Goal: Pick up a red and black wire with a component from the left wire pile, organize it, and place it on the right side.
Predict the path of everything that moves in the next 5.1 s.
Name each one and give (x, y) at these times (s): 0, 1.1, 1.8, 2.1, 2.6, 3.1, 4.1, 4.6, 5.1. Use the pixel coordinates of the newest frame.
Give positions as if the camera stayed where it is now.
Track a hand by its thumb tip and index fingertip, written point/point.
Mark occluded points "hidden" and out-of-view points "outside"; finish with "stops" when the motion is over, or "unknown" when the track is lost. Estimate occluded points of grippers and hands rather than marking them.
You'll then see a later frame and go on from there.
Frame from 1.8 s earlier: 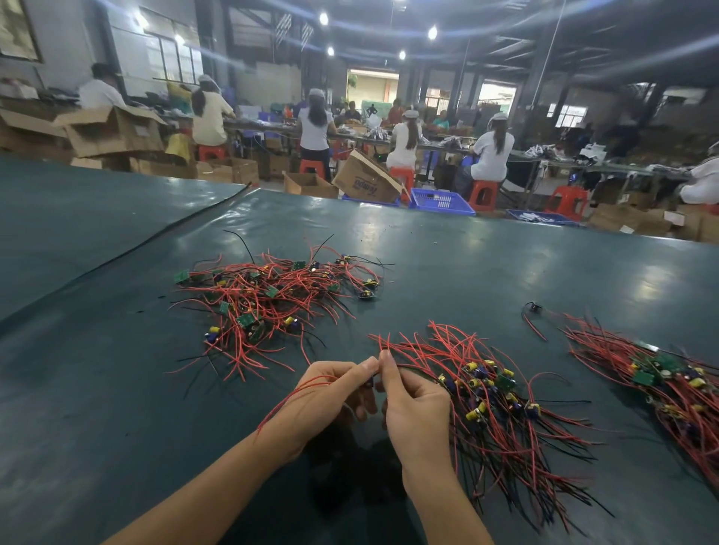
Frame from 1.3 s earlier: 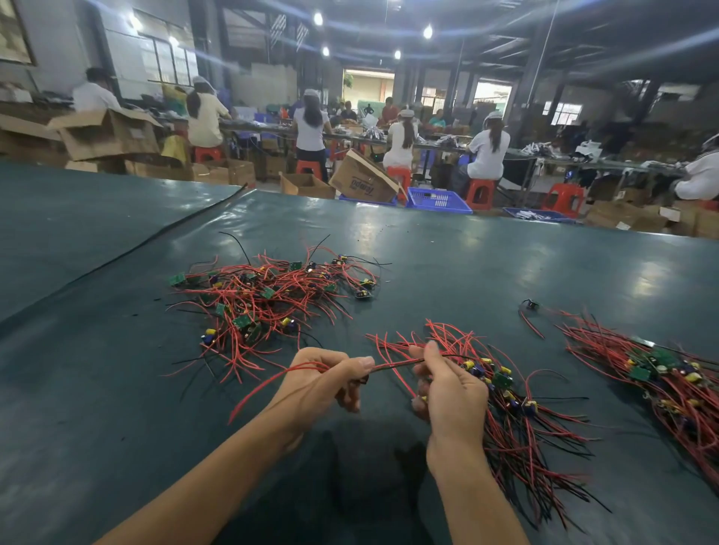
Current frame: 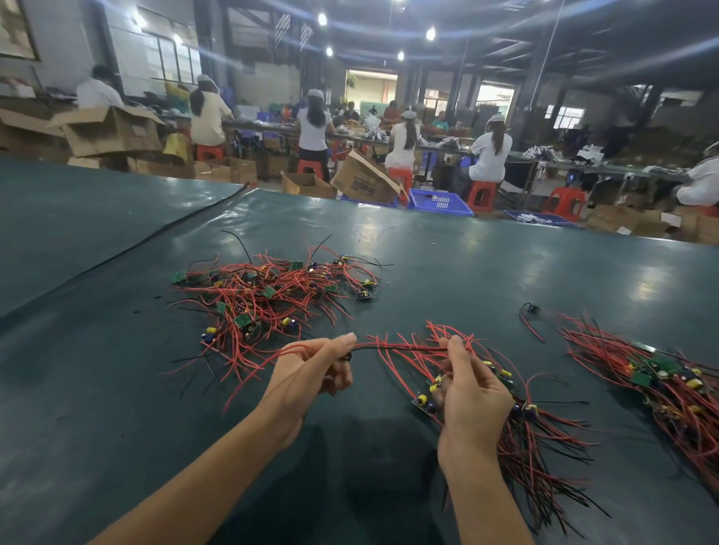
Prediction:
small circuit board with red and black wires: (346, 353) (329, 344) (372, 366) (368, 364) (370, 361) (380, 365) (381, 367) (369, 363) (468, 371)
left hand: (362, 335)/(351, 369) (331, 325)/(356, 331) (370, 371)/(386, 374) (379, 343)/(389, 380) (379, 363)/(380, 365) (380, 363)/(386, 368) (380, 367)/(384, 373) (383, 367)/(382, 362) (377, 390)/(380, 397)
right hand: (452, 339)/(436, 345) (503, 344)/(427, 333) (382, 349)/(366, 356) (380, 350)/(362, 368) (389, 347)/(366, 362) (435, 342)/(422, 347) (469, 340)/(455, 340) (384, 350)/(365, 366) (484, 346)/(463, 352)

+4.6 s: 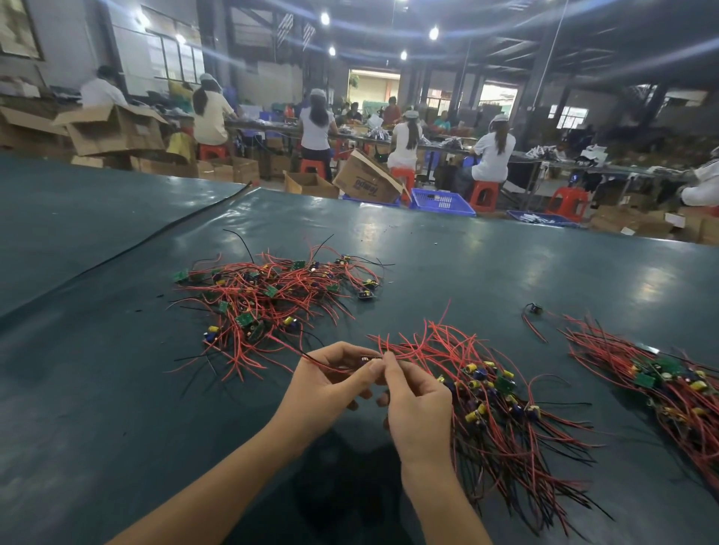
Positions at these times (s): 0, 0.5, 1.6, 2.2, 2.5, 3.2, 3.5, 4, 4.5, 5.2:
small circuit board with red and black wires: (371, 363) (470, 371) hidden hidden hidden hidden hidden hidden hidden hidden
small circuit board with red and black wires: (246, 320) (246, 320) (254, 331) (276, 332) (356, 367) (384, 372) (388, 365) (375, 375) (362, 374) (362, 379)
left hand: (385, 367)/(384, 362) (379, 391)/(382, 398) (261, 339)/(247, 313) (292, 335)/(292, 321) (358, 366)/(363, 350) (389, 391)/(375, 406) (378, 364)/(380, 346) (373, 374)/(349, 370) (382, 367)/(380, 394) (375, 365)/(363, 401)
right hand: (386, 350)/(367, 366) (487, 347)/(465, 353) (398, 377)/(392, 364) (388, 372)/(387, 364) (365, 360)/(346, 377) (404, 353)/(392, 362) (410, 353)/(398, 359) (385, 356)/(380, 366) (381, 354)/(372, 362) (442, 346)/(441, 352)

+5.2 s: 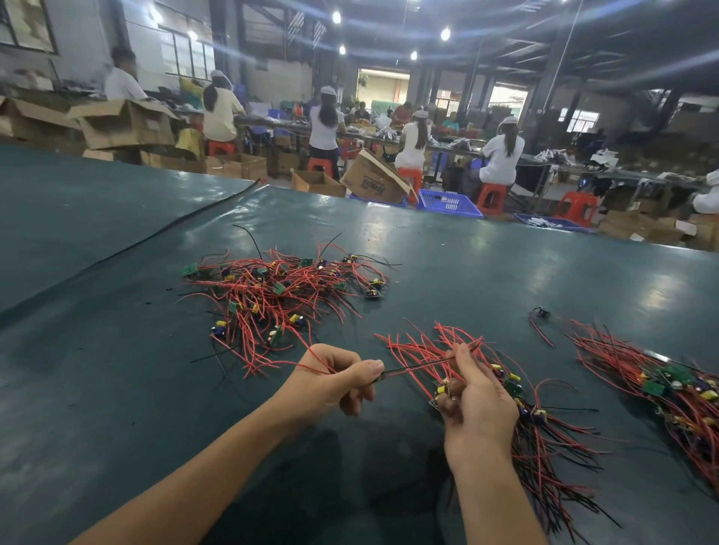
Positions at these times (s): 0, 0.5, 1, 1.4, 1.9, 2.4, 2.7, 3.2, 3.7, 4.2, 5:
small circuit board with red and black wires: (373, 376) (377, 368) (378, 383) (365, 354) (362, 340) (388, 371) (387, 382) (393, 337) (381, 351) (385, 358) (367, 347)
left hand: (384, 363)/(372, 399) (387, 360)/(386, 395) (393, 374)/(378, 407) (376, 340)/(376, 369) (371, 338)/(376, 348) (387, 365)/(376, 395) (391, 367)/(387, 404) (403, 369)/(394, 386) (385, 349)/(396, 365) (394, 351)/(394, 383) (373, 336)/(381, 368)
right hand: (450, 346)/(450, 352) (386, 348)/(370, 369) (443, 342)/(424, 351) (465, 341)/(444, 346) (477, 332)/(448, 348) (400, 339)/(375, 367) (383, 354)/(366, 359) (411, 341)/(401, 344) (395, 347)/(387, 343) (393, 345)/(382, 349) (415, 336)/(395, 363)

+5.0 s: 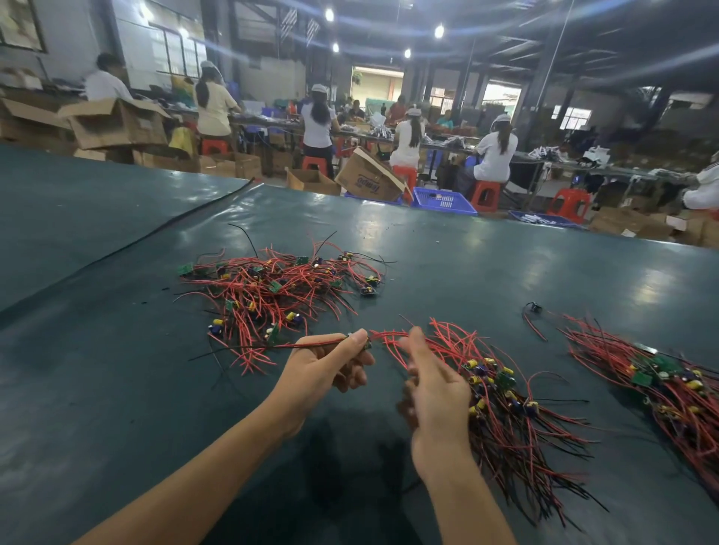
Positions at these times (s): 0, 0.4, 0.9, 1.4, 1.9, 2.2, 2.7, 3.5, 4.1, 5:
small circuit board with red and black wires: (363, 342) (377, 355) (354, 330) (396, 362) (420, 377) (413, 382) (404, 388) hidden hidden (397, 401)
small circuit board with red and black wires: (272, 334) (272, 334) (272, 334) (272, 334) (283, 328) (290, 325) (301, 320) (367, 354) (378, 355) (377, 352)
left hand: (368, 331)/(376, 362) (384, 353)/(382, 378) (353, 323)/(366, 353) (402, 396)/(387, 390) (314, 342)/(311, 342) (287, 341)/(282, 329) (306, 333)/(303, 334) (359, 362)/(358, 360) (383, 346)/(361, 371) (363, 328)/(370, 346)
right hand: (409, 330)/(391, 357) (379, 344)/(376, 356) (432, 329)/(419, 347) (407, 335)/(393, 347) (421, 339)/(417, 356) (392, 387)/(404, 356) (389, 387)/(402, 359) (388, 347)/(381, 372) (384, 346)/(374, 351) (400, 339)/(388, 342)

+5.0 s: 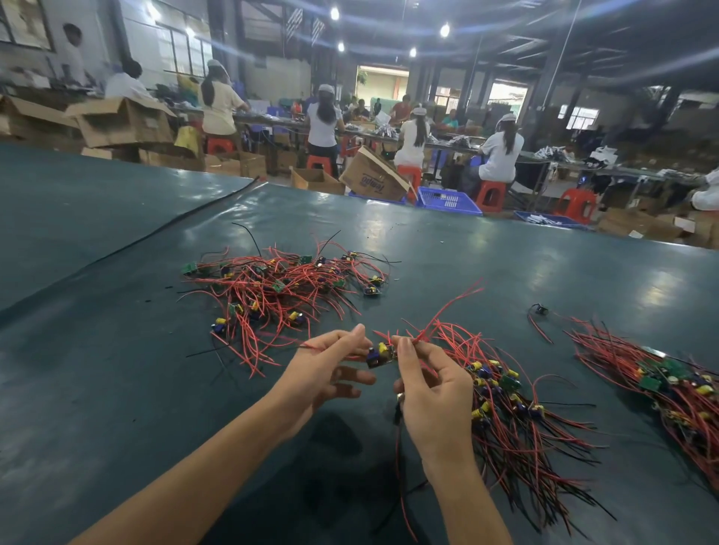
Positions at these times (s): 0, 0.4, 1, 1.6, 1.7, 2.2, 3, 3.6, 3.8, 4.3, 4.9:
small circuit board with red and black wires: (380, 354) (384, 357) (387, 371) (381, 358) (383, 365) (369, 348) (376, 380) (341, 339) (364, 373) (374, 355) (381, 354)
left hand: (366, 329)/(373, 347) (388, 348)/(394, 382) (397, 365)/(382, 396) (391, 357)/(382, 386) (399, 362)/(384, 392) (383, 348)/(366, 376) (370, 353)/(397, 414) (355, 327)/(349, 354) (380, 359)/(367, 391) (395, 370)/(388, 391) (382, 339)/(385, 369)
right hand: (403, 340)/(391, 344) (395, 340)/(388, 345) (449, 341)/(445, 342) (383, 346)/(373, 355) (391, 349)/(383, 357) (464, 338)/(460, 340) (417, 326)/(406, 334) (381, 338)/(359, 365) (379, 342)/(354, 361) (397, 338)/(372, 341) (398, 342)/(381, 357)

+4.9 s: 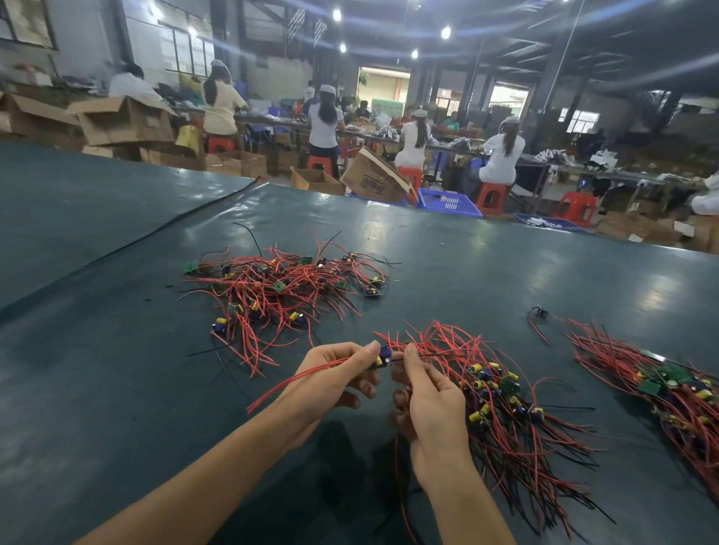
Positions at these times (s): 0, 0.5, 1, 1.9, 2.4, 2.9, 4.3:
small circuit board with red and black wires: (382, 356) (372, 361) (382, 359) (376, 359) (381, 363) (365, 341) (477, 372)
left hand: (382, 341)/(385, 370) (388, 348)/(392, 384) (388, 353)/(378, 395) (395, 351)/(379, 396) (389, 357)/(381, 398) (357, 321)/(372, 363) (286, 346)/(269, 316)
right hand: (398, 343)/(381, 359) (385, 350)/(361, 370) (394, 344)/(385, 369) (467, 333)/(455, 364) (424, 340)/(406, 350) (457, 336)/(434, 339) (477, 362)/(423, 352)

